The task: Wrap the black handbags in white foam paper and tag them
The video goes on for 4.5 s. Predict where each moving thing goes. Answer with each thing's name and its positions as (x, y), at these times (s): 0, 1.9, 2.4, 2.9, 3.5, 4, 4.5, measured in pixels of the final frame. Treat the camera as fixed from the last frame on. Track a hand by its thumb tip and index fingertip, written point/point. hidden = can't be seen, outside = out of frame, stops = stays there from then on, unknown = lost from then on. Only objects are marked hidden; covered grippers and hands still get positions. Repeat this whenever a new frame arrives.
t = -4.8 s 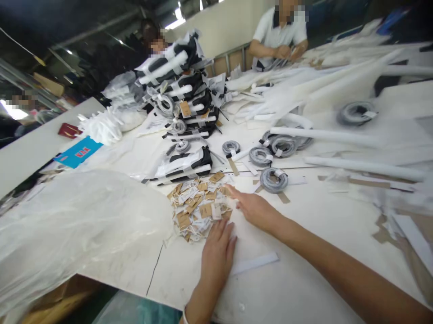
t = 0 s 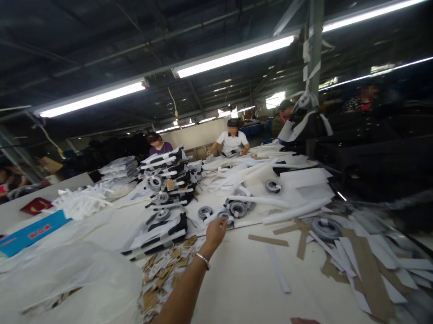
black handbag: hidden (257, 263) (177, 287) (209, 284) (271, 318) outside (261, 318)
pile of cardboard and paper strips: (359, 257) (359, 257) (359, 257) (360, 258) (357, 266) stops
left hand: (230, 223)/(227, 219) (228, 243)/(197, 215) (124, 291)/(114, 278) (151, 274)/(147, 259) (222, 266)/(217, 256) outside/(269, 321) outside

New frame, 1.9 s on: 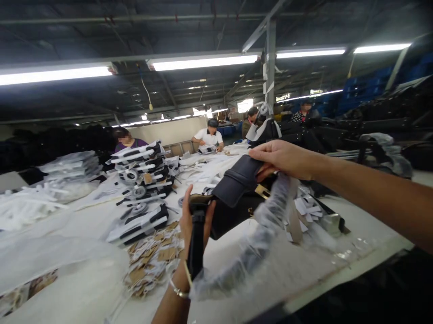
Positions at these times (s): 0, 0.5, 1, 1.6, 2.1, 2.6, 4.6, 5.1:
black handbag: (230, 205) (169, 248) (194, 245) (238, 255) (232, 260) (233, 259) hidden (228, 265)
large white foam sheet: hidden hidden hidden hidden hidden hidden (227, 177) (223, 251)
pile of cardboard and paper strips: (301, 212) (301, 212) (289, 210) (288, 215) stops
left hand: (212, 201)/(187, 187) (124, 252)/(110, 248) (147, 238)/(138, 233) (205, 228)/(199, 226) (231, 295)/(237, 253) (233, 305)/(241, 278) unknown
right hand: (249, 151)/(247, 159) (229, 260)/(221, 238) (252, 205)/(249, 204) (288, 245)/(275, 241) (257, 273)/(237, 246) (254, 275)/(243, 262) (226, 178)/(228, 177) (257, 281)/(230, 243)

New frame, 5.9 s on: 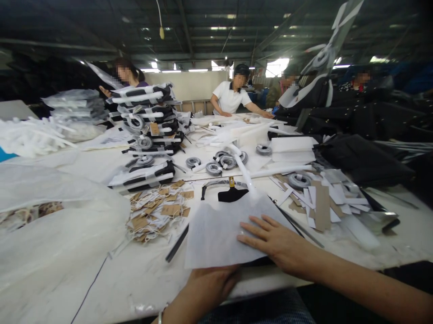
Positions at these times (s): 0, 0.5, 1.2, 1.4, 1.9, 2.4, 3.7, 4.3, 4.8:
black handbag: (233, 234) (235, 234) (242, 230) stops
large white foam sheet: (230, 230) (231, 232) (239, 228) (239, 229) (241, 229) (237, 228) (244, 222) (244, 226) (242, 217)
left hand: (239, 275)/(245, 251) (240, 275)/(240, 252) (242, 249)/(243, 226) (245, 253)/(245, 229) (246, 253)/(244, 228) (246, 254)/(243, 227) (243, 239)/(244, 219) (233, 242)/(242, 218) (235, 236)/(242, 216)
right hand: (270, 250)/(237, 240) (268, 255)/(241, 241) (263, 256)/(245, 233) (263, 255)/(246, 234) (264, 250)/(249, 232) (260, 239)/(243, 233) (262, 243)/(246, 222) (261, 242)/(250, 223) (245, 213)/(245, 223)

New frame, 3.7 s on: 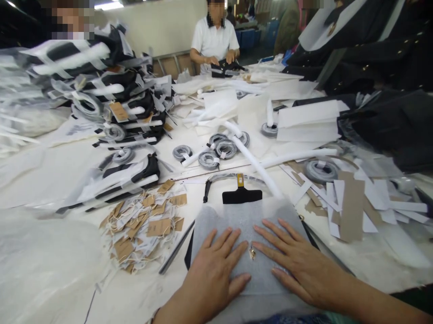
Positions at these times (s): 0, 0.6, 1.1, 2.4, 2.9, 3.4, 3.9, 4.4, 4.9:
large white foam sheet: (250, 247) (250, 246) (248, 239) (249, 235) (247, 238) (247, 233) (248, 238) (248, 242) (248, 224)
left hand: (250, 277)/(250, 242) (238, 267)/(247, 239) (240, 262)/(247, 235) (242, 260)/(245, 234) (241, 264)/(245, 234) (235, 255)/(239, 230) (238, 254)/(241, 226) (245, 282)/(246, 236) (222, 234)/(228, 220)
right hand: (274, 273)/(254, 247) (273, 268)/(258, 244) (253, 245)/(253, 249) (244, 192)/(238, 179) (263, 211)/(249, 194) (261, 238)/(248, 221) (267, 274)/(250, 226) (274, 285)/(253, 236) (276, 234)/(262, 219)

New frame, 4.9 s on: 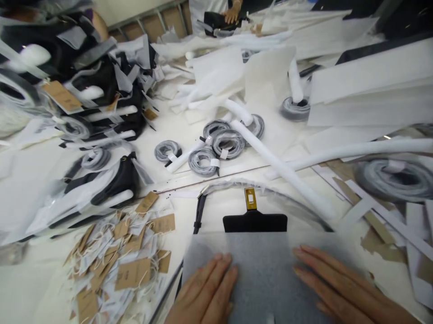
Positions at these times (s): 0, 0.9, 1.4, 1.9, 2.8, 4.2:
black handbag: (265, 283) (260, 285) (259, 284) (258, 285) (261, 297) (255, 252)
large white foam sheet: (265, 277) (265, 307) (261, 298) (260, 298) (264, 305) (270, 292)
left hand: (224, 295)/(233, 268) outside/(227, 268) (230, 257)/(225, 264) (226, 271)/(229, 266) outside/(251, 273) outside/(260, 305)
right hand: (317, 302)/(290, 273) (319, 305)/(303, 275) (288, 259)/(285, 257) (303, 261)/(288, 251) outside/(285, 266) outside

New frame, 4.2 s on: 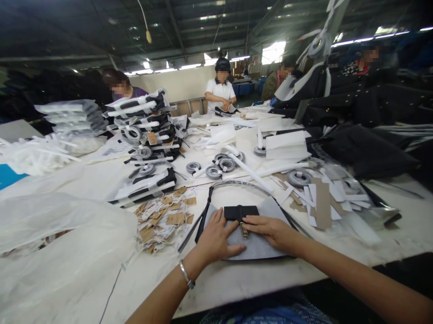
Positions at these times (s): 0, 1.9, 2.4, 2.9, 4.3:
large white foam sheet: (250, 241) (262, 224) (262, 224) (251, 233) (254, 229)
folded white foam piece: (274, 168) (273, 162) (266, 160) (256, 157) (247, 232)
right hand: (261, 232)/(242, 227) (279, 161)/(276, 163) unknown

